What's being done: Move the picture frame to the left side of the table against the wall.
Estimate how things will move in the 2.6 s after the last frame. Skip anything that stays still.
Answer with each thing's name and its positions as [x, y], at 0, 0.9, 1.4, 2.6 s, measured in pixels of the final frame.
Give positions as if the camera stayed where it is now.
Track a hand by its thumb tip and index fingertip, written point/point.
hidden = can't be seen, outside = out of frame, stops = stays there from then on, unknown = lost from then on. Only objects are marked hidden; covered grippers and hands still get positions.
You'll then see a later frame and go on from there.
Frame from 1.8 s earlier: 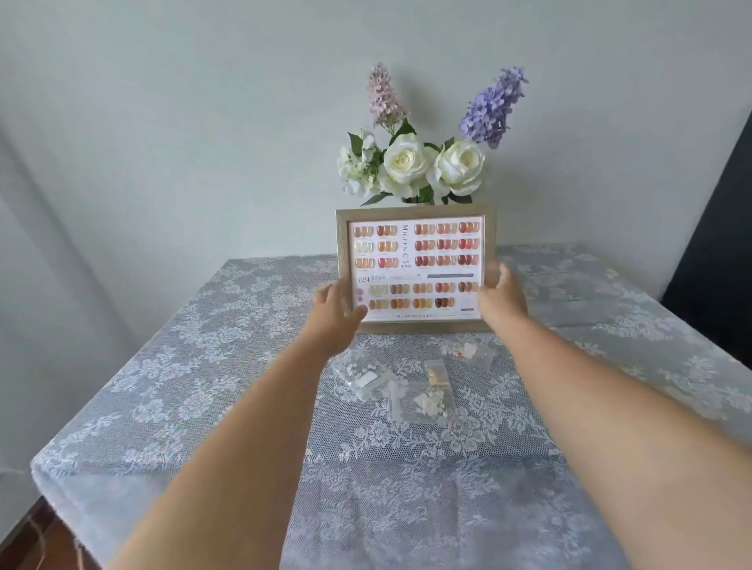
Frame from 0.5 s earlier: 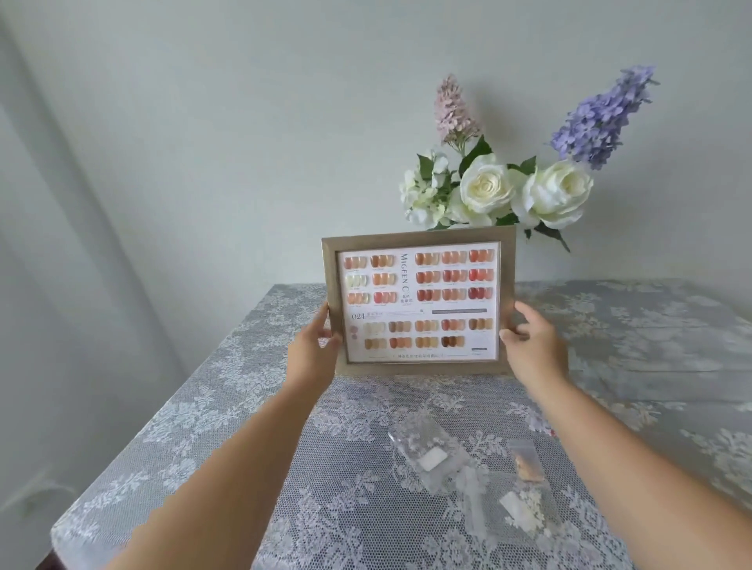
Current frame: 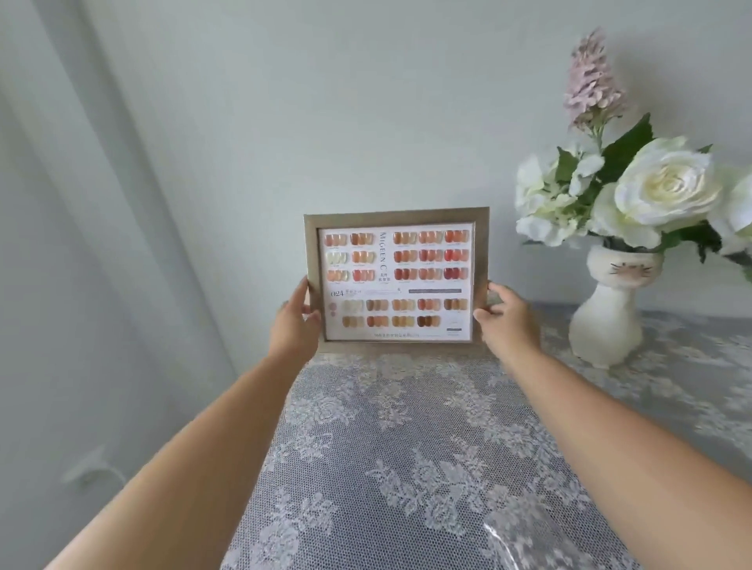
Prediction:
gold picture frame with nail color chart: [397, 282] [408, 250] [410, 259] [414, 268]
left hand: [311, 312]/[302, 277] [341, 273]/[342, 249] [341, 280]/[345, 257] [508, 486]/[518, 445]
right hand: [476, 312]/[485, 282] [476, 280]/[488, 258] [479, 290]/[489, 266] [587, 456]/[575, 414]

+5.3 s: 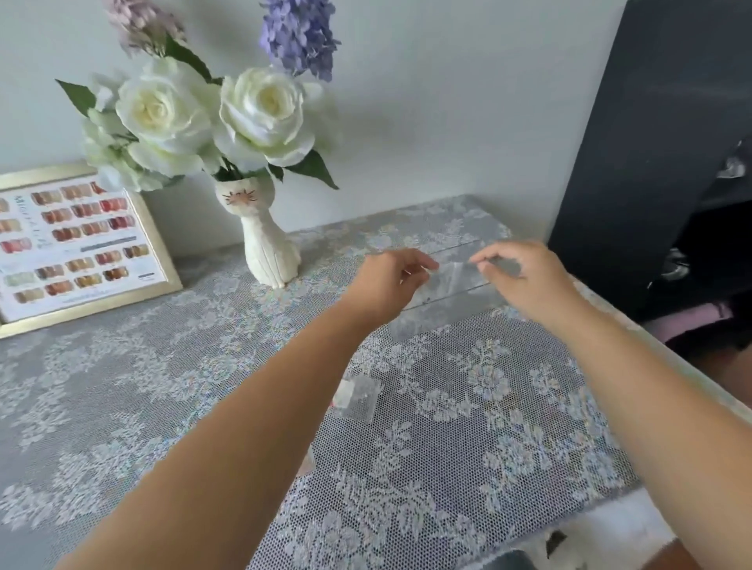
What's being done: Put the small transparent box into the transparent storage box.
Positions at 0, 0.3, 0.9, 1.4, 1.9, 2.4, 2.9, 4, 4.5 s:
small clear bag of dark and silver beads: [425, 294] [422, 306] [406, 304] [406, 304] [406, 304] hidden hidden hidden hidden
small clear bag of white beads: [468, 288] [458, 295] [448, 295] [448, 295] [448, 295] hidden hidden hidden hidden
tiny clear bag of orange beads: [305, 463] [305, 463] [305, 463] [298, 447] [285, 449] [329, 398] [411, 286] [433, 320] [433, 320]
small clear bag with red beads: [355, 397] [355, 397] [355, 397] [339, 394] [337, 383] [390, 328] [473, 274] hidden hidden
left hand: [420, 274]/[430, 267] [411, 275]/[424, 274] [365, 326]/[375, 315] [309, 454]/[297, 403] [279, 436]/[282, 430] [318, 378]/[328, 365] [404, 264]/[411, 261] [398, 290]/[361, 264] [418, 301]/[387, 279]
right hand: [481, 264]/[468, 261] [461, 270]/[452, 266] [461, 289]/[449, 268] [343, 397]/[328, 355] [336, 407]/[311, 365] [396, 322]/[380, 320] [471, 262]/[463, 269] [493, 266]/[500, 234] [507, 262]/[504, 244]

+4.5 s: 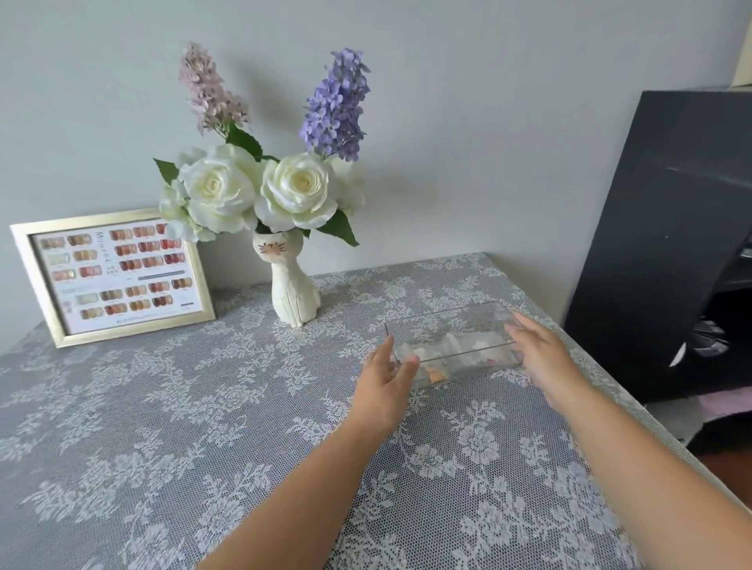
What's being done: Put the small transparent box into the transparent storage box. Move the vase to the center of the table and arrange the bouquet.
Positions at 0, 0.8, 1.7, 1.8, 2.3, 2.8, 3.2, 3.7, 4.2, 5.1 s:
transparent storage box: [456, 343] [442, 351] stops
white cat-shaped vase: [290, 279] [290, 279] [289, 279] [289, 283] [280, 315] [277, 373] [278, 412] [211, 452] stops
large white rose: [298, 190] [298, 190] [298, 190] [298, 190] [298, 190] [298, 190] [298, 190] [298, 190] [332, 273] [316, 197]
white rose with cream center: [220, 188] [220, 188] [220, 188] [220, 188] [220, 188] [220, 188] [220, 188] [220, 188] [197, 282] [206, 239]
left hand: [417, 356]/[392, 331] [262, 320]/[253, 306] [284, 289]/[278, 264] [284, 290]/[277, 264] [274, 323]/[272, 296] [269, 384]/[267, 344] [266, 431]/[258, 386] [129, 428]/[119, 417] [187, 376]/[5, 263] [155, 257]/[124, 194]
right hand: [510, 325]/[509, 307] [324, 306]/[317, 280] [301, 296]/[304, 266] [302, 299]/[305, 268] [298, 329]/[297, 288] [298, 388]/[301, 334] [291, 432]/[297, 373] [308, 404]/[331, 374] [216, 368]/[262, 273] [204, 263]/[245, 176]

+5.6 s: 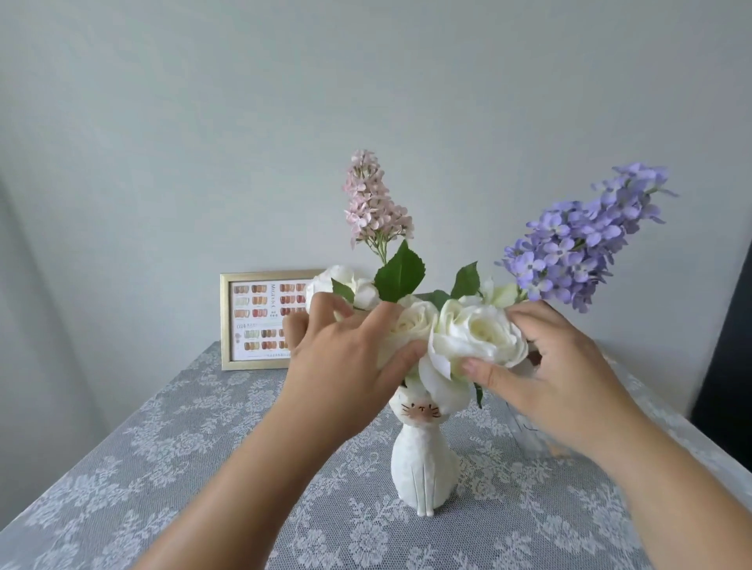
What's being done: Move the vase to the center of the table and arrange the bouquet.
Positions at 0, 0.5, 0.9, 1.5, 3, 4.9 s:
purple lilac stem: [578, 239] [578, 239] [578, 239] [570, 234] [440, 237] [471, 236]
large white rose: [479, 338] [484, 343] [485, 354] [505, 369] stops
white rose with cream center: [407, 329] [410, 343] [406, 344] [406, 344] [417, 383] [420, 377]
left hand: [421, 336]/[396, 314] [422, 359]/[400, 333] [390, 368]/[375, 325] [358, 341]/[342, 310] [425, 347]/[426, 348] [444, 382]/[426, 309]
right hand: [467, 369]/[470, 334] [468, 371]/[469, 341] [466, 390]/[477, 345] [498, 311]/[495, 295] [443, 310]/[452, 316] [489, 333]/[473, 311]

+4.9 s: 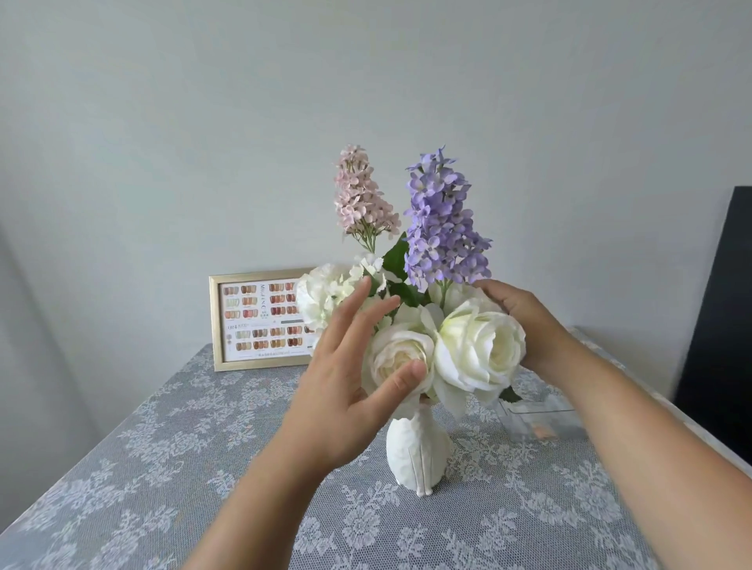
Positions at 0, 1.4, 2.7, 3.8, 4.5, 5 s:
purple lilac stem: [444, 226] [456, 219] [470, 226] [431, 202] [441, 212] [455, 219]
pink lilac stem: [363, 196] [363, 196] [363, 196] [388, 178] [382, 212] [389, 214]
white rose with cream center: [401, 362] [416, 368] stops
small white rose: [322, 294] [360, 246] [370, 295] [395, 301] stops
left hand: [421, 364]/[403, 297] [373, 270]/[353, 237] [347, 262]/[363, 262] [390, 255]/[376, 257] [389, 274]/[384, 274] [395, 275]/[389, 257]
right hand: [466, 319]/[451, 298] [431, 249]/[434, 221] [446, 260]/[451, 228] [417, 228]/[426, 214] [427, 233]/[433, 213] [463, 207]/[465, 186]

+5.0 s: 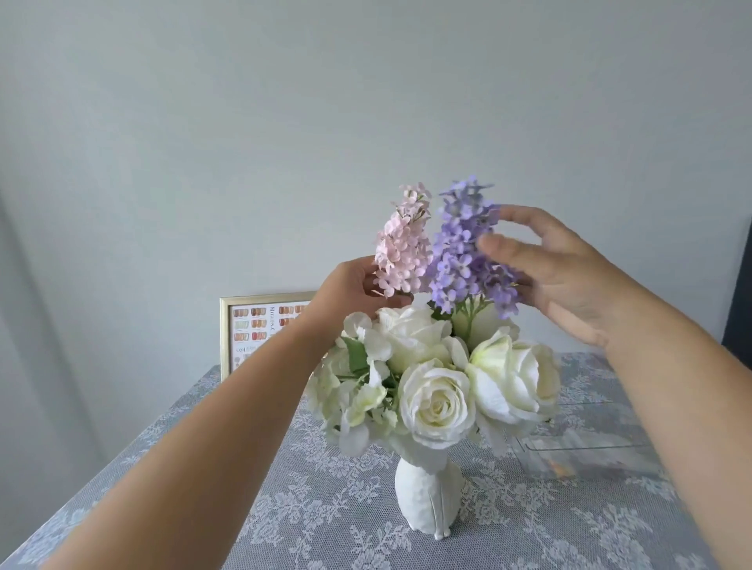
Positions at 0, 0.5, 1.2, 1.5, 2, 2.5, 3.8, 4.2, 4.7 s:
purple lilac stem: [470, 249] [466, 251] [450, 254] [457, 258] [459, 259] [463, 253] [420, 253] [424, 255] [469, 251]
pink lilac stem: [403, 243] [402, 245] [401, 244] [388, 246] [384, 247] [387, 244] [424, 204] [416, 220] [407, 239]
large white rose: [511, 380] [511, 380] [511, 380] [511, 380] [511, 380] [504, 370] [415, 386] [430, 383] [430, 383]
white rose with cream center: [436, 403] [436, 403] [436, 403] [436, 403] [436, 403] [428, 396] [345, 378] [352, 386] [352, 386]
small white rose: [412, 335] [412, 335] [412, 335] [412, 335] [412, 335] [405, 331] [387, 319] stops
left hand: [408, 304]/[403, 286] [405, 306]/[400, 288] [409, 308]/[387, 304] [400, 305]/[381, 311] [310, 389]/[327, 375] [427, 495]/[420, 463] [443, 436]/[393, 391] [450, 435]/[418, 393] [446, 447]/[415, 405]
right hand: [481, 243]/[481, 218] [468, 328]/[486, 326] [446, 322]/[470, 325] [457, 328]/[467, 323] [571, 391]/[566, 366] [446, 499]/[448, 453] [490, 415]/[490, 396] [489, 387]/[488, 368] [507, 381]/[508, 355]

